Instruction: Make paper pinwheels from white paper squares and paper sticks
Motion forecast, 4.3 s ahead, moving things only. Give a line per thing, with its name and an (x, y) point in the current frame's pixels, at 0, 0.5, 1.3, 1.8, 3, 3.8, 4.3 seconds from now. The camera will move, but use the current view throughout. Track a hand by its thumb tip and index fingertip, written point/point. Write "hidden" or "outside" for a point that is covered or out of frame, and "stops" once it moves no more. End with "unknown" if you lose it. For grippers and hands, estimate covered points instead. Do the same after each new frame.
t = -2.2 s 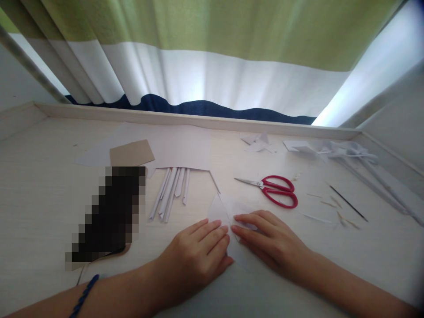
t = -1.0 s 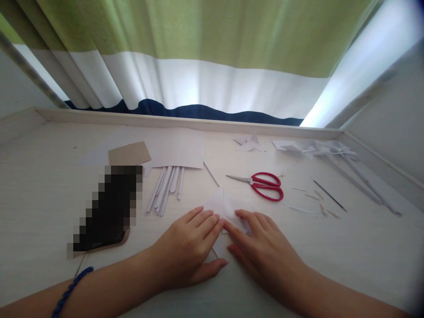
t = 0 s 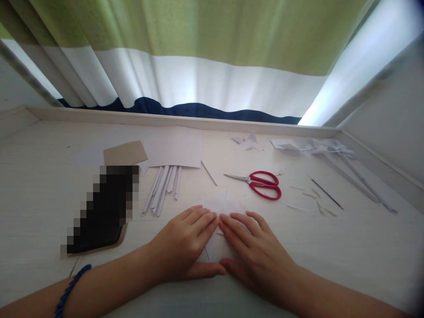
white paper pinwheel: (219, 221) (218, 221) (221, 220) (223, 224) (224, 226) stops
left hand: (227, 273)/(221, 222) (226, 274)/(220, 224) (226, 286)/(223, 227) (216, 284)/(218, 232) (218, 292)/(224, 229) (217, 290)/(227, 228) (219, 295)/(224, 231)
right hand: (224, 261)/(218, 225) (226, 264)/(217, 225) (238, 287)/(226, 222) (215, 304)/(221, 222) (240, 275)/(226, 221) (234, 280)/(226, 222) (246, 281)/(229, 263)

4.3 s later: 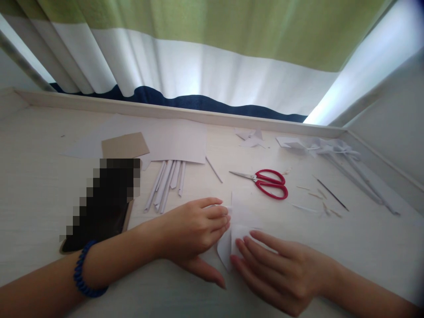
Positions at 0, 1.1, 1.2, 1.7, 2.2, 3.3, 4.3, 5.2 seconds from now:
left hand: (229, 298)/(231, 230) (227, 243)/(231, 228) (227, 244)/(231, 228) (228, 243)/(232, 226) (227, 244)/(232, 228) (227, 254)/(230, 230) (230, 270)/(233, 231) (228, 284)/(231, 235)
right hand: (256, 284)/(237, 264) (247, 243)/(238, 238) (246, 243)/(238, 238) (244, 244)/(237, 240) (244, 247)/(237, 243) (246, 262)/(236, 228) (241, 296)/(235, 218) (245, 269)/(242, 206)

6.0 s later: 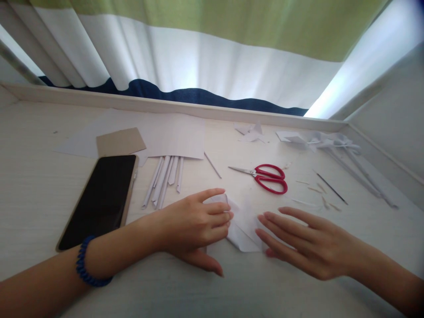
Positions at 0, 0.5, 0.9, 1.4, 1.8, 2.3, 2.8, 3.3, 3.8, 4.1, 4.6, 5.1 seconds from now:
right hand: (273, 250)/(259, 233) (271, 247)/(257, 229) (273, 241)/(256, 231) (275, 232)/(260, 225) (276, 234)/(258, 226) (278, 239)/(260, 233) (261, 224)/(251, 221) (247, 222)/(244, 221) (249, 233)/(237, 226) (249, 232)/(237, 226) (245, 231)/(235, 225) (245, 233)/(233, 223)

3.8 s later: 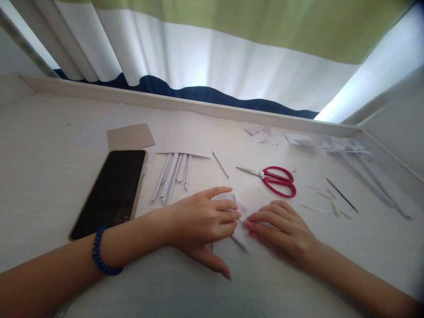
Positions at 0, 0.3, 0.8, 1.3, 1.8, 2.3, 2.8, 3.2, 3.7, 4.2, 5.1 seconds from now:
white paper pinwheel: (240, 223) (241, 223) (240, 223) (240, 224) (240, 223) (243, 225) (245, 226) (242, 224) (239, 224) (239, 223) (261, 190)
left hand: (233, 277)/(235, 232) (233, 278)/(234, 232) (234, 284)/(235, 232) (235, 283)/(237, 233) (251, 214)/(252, 201) (247, 213)/(247, 213) (252, 213)/(245, 214) (251, 217)/(240, 210) (244, 218)/(234, 215) (244, 218)/(235, 215) (265, 185)/(257, 191)
right hand: (256, 234)/(245, 227) (257, 234)/(245, 227) (253, 232)/(243, 225) (253, 235)/(241, 224) (253, 253)/(241, 225) (258, 287)/(242, 220) (260, 297)/(245, 220) (261, 295)/(243, 221) (257, 287)/(243, 222) (255, 284)/(243, 221) (272, 200)/(257, 182)

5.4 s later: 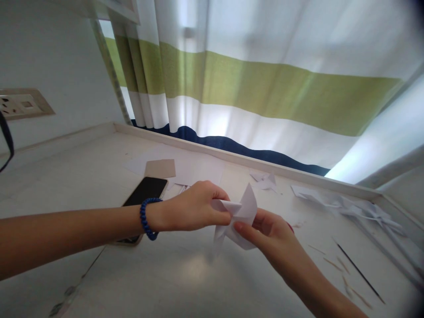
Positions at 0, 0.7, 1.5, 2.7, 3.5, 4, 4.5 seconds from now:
white paper pinwheel: (235, 219) (236, 209) (241, 197) (182, 133) (204, 153) (262, 181) hidden
rolled white paper stick: hidden hidden hidden (229, 247) (245, 234) (258, 232) (283, 228)
left hand: (232, 218)/(228, 222) (235, 203)/(230, 195) (239, 199)/(240, 195) (180, 133)/(184, 132) (200, 152)/(204, 152) (249, 180)/(253, 174) unknown
right hand: (234, 223)/(228, 215) (232, 211)/(227, 207) (238, 203)/(236, 197) (231, 235)/(233, 232) (241, 233)/(244, 241) unknown

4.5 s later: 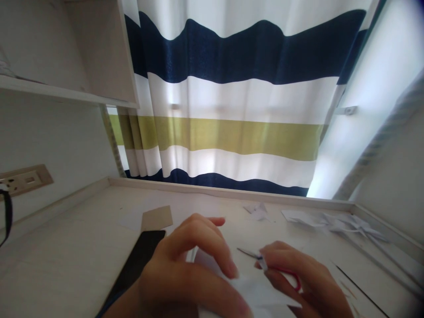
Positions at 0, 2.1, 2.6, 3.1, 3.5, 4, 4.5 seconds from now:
white paper pinwheel: (245, 293) (243, 298) (251, 274) (257, 257) (244, 231) (252, 251) (258, 259)
rolled white paper stick: (263, 264) (256, 301) (255, 299) (239, 241) (258, 285) (241, 299) (245, 310)
left hand: outside outside/(226, 317) unknown
right hand: (273, 278)/(266, 268) (268, 287)/(256, 275) (269, 286)/(257, 278) (269, 271)/(257, 273) (256, 269)/(247, 264) (287, 275)/(274, 271) (272, 264)/(265, 256)

